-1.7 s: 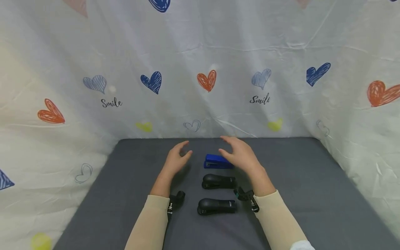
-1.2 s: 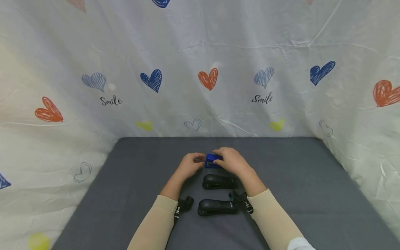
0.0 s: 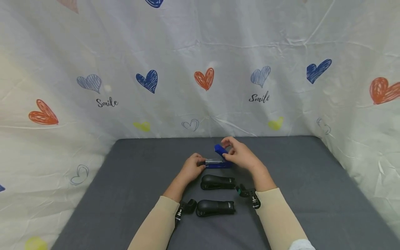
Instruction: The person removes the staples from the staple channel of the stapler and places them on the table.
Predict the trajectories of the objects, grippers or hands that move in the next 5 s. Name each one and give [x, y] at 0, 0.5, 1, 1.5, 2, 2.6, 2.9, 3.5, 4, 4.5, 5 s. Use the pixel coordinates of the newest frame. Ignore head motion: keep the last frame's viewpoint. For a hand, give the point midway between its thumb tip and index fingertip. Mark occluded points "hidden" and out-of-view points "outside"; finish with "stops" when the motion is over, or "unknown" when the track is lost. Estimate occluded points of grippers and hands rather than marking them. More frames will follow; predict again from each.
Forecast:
blue stapler: [219, 163] [223, 163] [226, 163] [227, 163] [227, 162] [225, 163] [224, 163] [220, 165] stops
right hand: [220, 149] [230, 147] [244, 152] [251, 158] [248, 156] [235, 142] [223, 145] [217, 161] [222, 163] [220, 161] [217, 157]

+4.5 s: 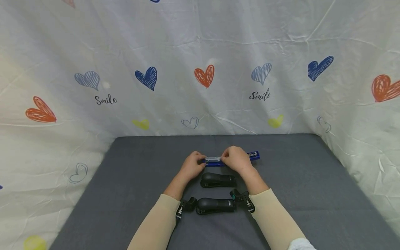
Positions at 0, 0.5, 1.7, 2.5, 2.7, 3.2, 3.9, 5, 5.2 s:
blue stapler: [221, 163] [221, 163] [225, 161] [228, 161] stops
silver staple strip: [218, 158] [216, 157] [225, 149] [243, 145] [248, 144] [260, 145] [268, 156] [267, 163] [267, 163]
right hand: [221, 159] [217, 155] [229, 148] [246, 144] [251, 143] [263, 144] [271, 156] [270, 151] [268, 146]

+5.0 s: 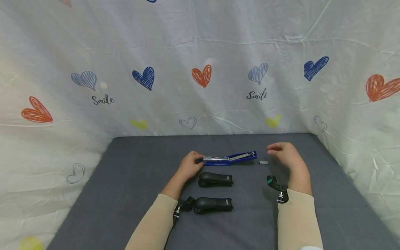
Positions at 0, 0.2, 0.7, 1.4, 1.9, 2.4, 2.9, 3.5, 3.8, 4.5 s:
blue stapler: [226, 161] [226, 161] [226, 161] [223, 161] [213, 162] [210, 163] [210, 164] [210, 164] [214, 163] [223, 161]
silver staple strip: [208, 158] [208, 158] [208, 158] [208, 158] [208, 158] [208, 158] [207, 158] [206, 158] [209, 156] [227, 148]
right hand: [267, 150] [265, 145] [250, 137] [223, 143] [211, 159] [210, 161] [208, 157] [207, 156] [211, 154] [230, 149]

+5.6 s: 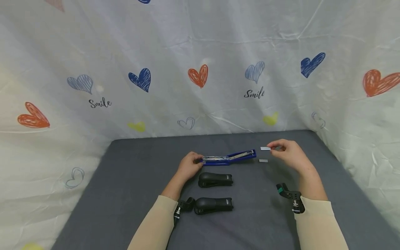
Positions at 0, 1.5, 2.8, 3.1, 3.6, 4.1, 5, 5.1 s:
silver staple strip: [266, 149] [277, 160] hidden [278, 161] stops
left hand: [202, 161] [201, 160] [202, 161] [202, 160] [202, 160] [200, 162] [204, 183] [203, 184]
right hand: [268, 149] [281, 159] [238, 150] [225, 157] [207, 176] stops

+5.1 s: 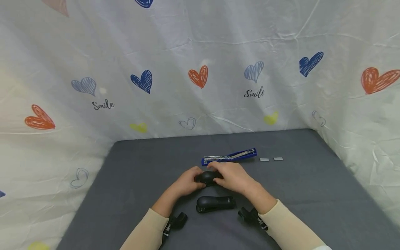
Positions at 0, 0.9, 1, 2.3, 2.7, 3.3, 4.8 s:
black stapler: [211, 178] [222, 179] [223, 179] [226, 180] [225, 180] [220, 182] [218, 182]
right hand: [209, 174] [230, 167] [232, 167] [241, 170] [234, 166] [221, 179] [215, 176]

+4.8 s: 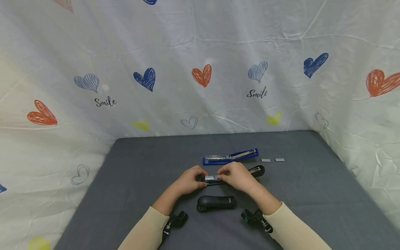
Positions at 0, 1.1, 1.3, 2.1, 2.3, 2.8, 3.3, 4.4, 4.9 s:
black stapler: [220, 182] [229, 179] [230, 179] [231, 178] [231, 179] [232, 179] [231, 178] [229, 179] [220, 181]
silver staple strip: [216, 177] [234, 164] [241, 162] [267, 162] [270, 167] [268, 176] stops
right hand: [217, 176] [236, 164] [242, 163] [268, 163] [271, 167] [271, 177] [273, 175] [234, 164] [214, 174]

